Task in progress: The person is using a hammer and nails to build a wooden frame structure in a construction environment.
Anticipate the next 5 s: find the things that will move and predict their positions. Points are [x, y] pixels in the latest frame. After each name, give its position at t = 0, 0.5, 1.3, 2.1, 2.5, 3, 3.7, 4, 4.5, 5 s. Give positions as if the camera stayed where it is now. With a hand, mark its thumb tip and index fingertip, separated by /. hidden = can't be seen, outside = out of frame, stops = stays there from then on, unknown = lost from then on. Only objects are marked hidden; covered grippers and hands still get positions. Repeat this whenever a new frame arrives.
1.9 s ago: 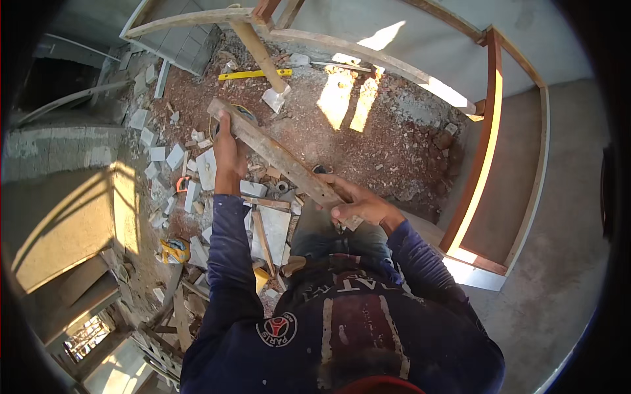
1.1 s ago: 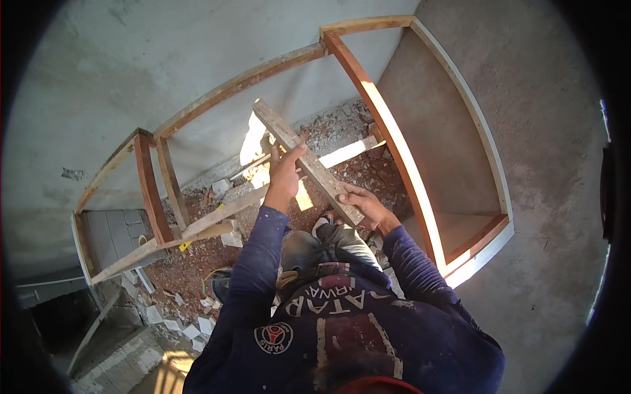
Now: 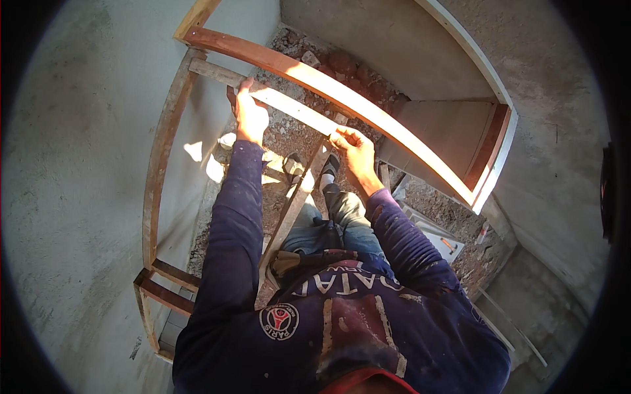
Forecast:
short pale wooden plank: [268, 97] [267, 96] [266, 97] [260, 112] [261, 109] [259, 111] [262, 112] [257, 112] [255, 111] [260, 107]
left hand: [249, 81]/[232, 82] [259, 87]/[246, 76] [258, 78]/[239, 85] [248, 91]/[229, 100] [251, 88]/[239, 95] [245, 91]/[239, 95] [244, 89]/[243, 95] [241, 89]/[239, 95] [242, 92]/[234, 97] [247, 93]/[230, 105]
right hand: [335, 137]/[336, 129] [337, 137]/[335, 131] [336, 132]/[330, 129] [333, 137]/[326, 129] [331, 135]/[325, 127] [327, 138]/[315, 134] [325, 137]/[311, 134] [322, 136]/[310, 133] [350, 142]/[345, 143] [343, 133]/[345, 125]

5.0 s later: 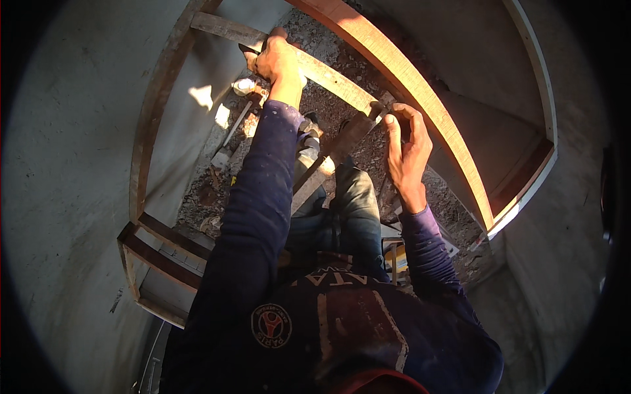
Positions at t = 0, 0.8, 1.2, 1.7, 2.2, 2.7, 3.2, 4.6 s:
short pale wooden plank: [291, 57] [285, 66] [311, 63] [292, 31] [333, 47] [332, 23] [319, 25] [323, 39]
left hand: [279, 38]/[254, 49] [291, 45]/[264, 51] [291, 46]/[269, 58] [340, 47]/[315, 51] [365, 46]/[336, 43] [380, 24]/[341, 20] [320, 6]/[300, 15] [306, 53]/[350, 52]
right hand: [391, 116]/[395, 107] [378, 113]/[390, 99] [221, 78]/[222, 63] [243, 85]/[248, 80] [262, 64]/[268, 59] [276, 65]/[279, 57] outside [333, 131]/[350, 133]

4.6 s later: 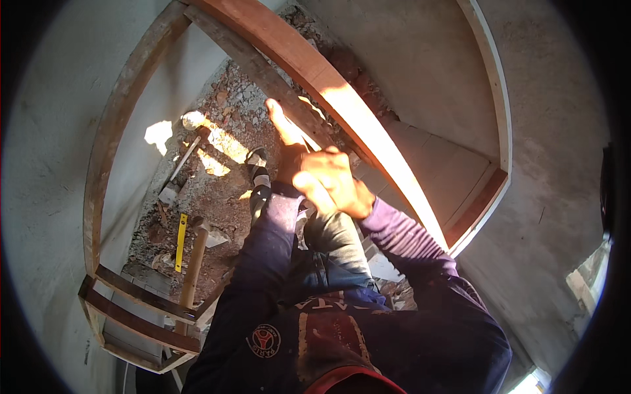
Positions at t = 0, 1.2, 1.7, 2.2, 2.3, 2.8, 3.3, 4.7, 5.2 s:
short pale wooden plank: [273, 87] [226, 103] [248, 66] [245, 65] [276, 63] [284, 69] [281, 65] [264, 82] [255, 75]
claw hammer with wooden handle: hidden [393, 266] [378, 267] [381, 246] [427, 242] [320, 5] [303, 5] [300, 232] [311, 199]
left hand: [254, 103]/[301, 101] [236, 86]/[234, 77] [253, 57]/[252, 63] [243, 65]/[215, 69] [276, 59]/[252, 71] [304, 82]/[287, 82] [298, 91]/[281, 96] [232, 46]/[238, 38] [222, 44]/[233, 37]
right hand: [291, 210]/[307, 208] [367, 256]/[373, 258] [373, 265]/[377, 263] [372, 278]/[373, 273] [422, 280]/[420, 262] outside [325, 11]/[309, 5] [345, 251]/[333, 233] [341, 236]/[339, 212]

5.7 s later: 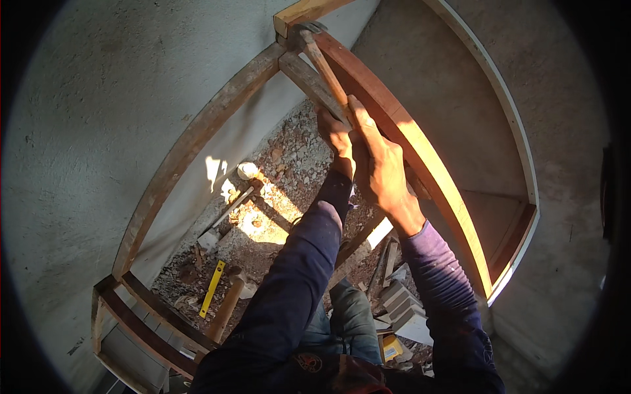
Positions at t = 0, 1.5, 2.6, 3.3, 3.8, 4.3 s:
short pale wooden plank: [330, 103] [355, 135] [353, 130] [351, 130] [347, 128] [336, 117]
claw hammer with wooden handle: [327, 74] [388, 250] [401, 223] [415, 217] [416, 195] [332, 93]
left hand: [338, 106]/[332, 105] [324, 124]/[347, 115] [344, 114]/[344, 120] [355, 113]/[327, 126] [364, 123]/[350, 122] [370, 122]/[356, 124]
right hand: [360, 139]/[358, 105] [414, 280]/[415, 263] [408, 266]/[418, 243] [418, 255]/[423, 236] [423, 242]/[426, 220] [361, 130]/[357, 113]

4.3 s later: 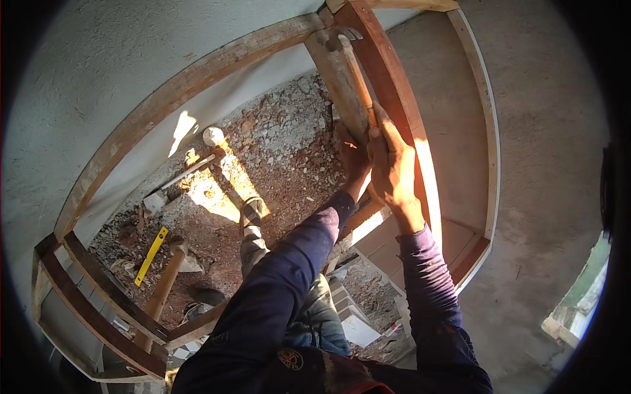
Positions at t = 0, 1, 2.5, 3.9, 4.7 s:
short pale wooden plank: [350, 108] [367, 138] [367, 133] stops
claw hammer with wooden handle: [359, 84] [468, 119] [368, 264] [327, 305] [334, 291]
left hand: [377, 124]/[357, 120] [363, 132]/[355, 126] [318, 227]/[315, 228] unknown
right hand: [376, 130]/[375, 112] [469, 156]/[467, 137] [367, 290]/[370, 283] [332, 317]/[336, 309] [338, 300]/[343, 296]

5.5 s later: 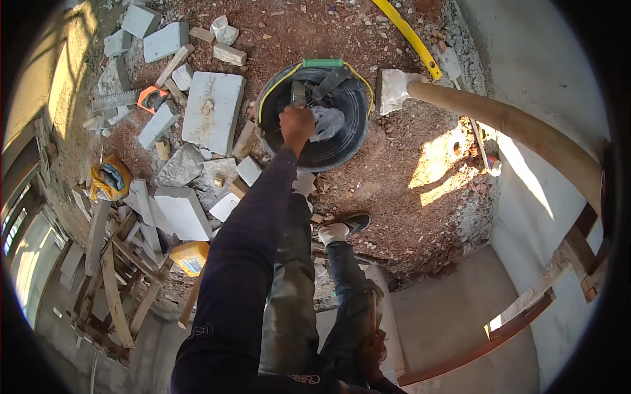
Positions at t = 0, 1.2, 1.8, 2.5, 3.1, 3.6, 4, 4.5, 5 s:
claw hammer with wooden handle: [375, 315] [366, 318] [398, 315] [385, 313] [425, 323] [451, 340] [465, 340] [464, 343] [460, 344]
small metal nails: hidden [297, 114] [483, 338] [488, 320] [481, 301] stops
left hand: [303, 108]/[303, 105] [291, 107]/[293, 103] [491, 337]/[488, 329] [485, 322]/[486, 317] [480, 305]/[478, 299] [478, 308]/[477, 302] stops
right hand: [369, 337]/[376, 330] [360, 337]/[365, 334] [383, 322]/[380, 319] [388, 310]/[386, 312] [428, 326]/[429, 324] [457, 339]/[460, 339] [471, 337]/[473, 340] [472, 338]/[475, 342] [467, 339]/[469, 342]

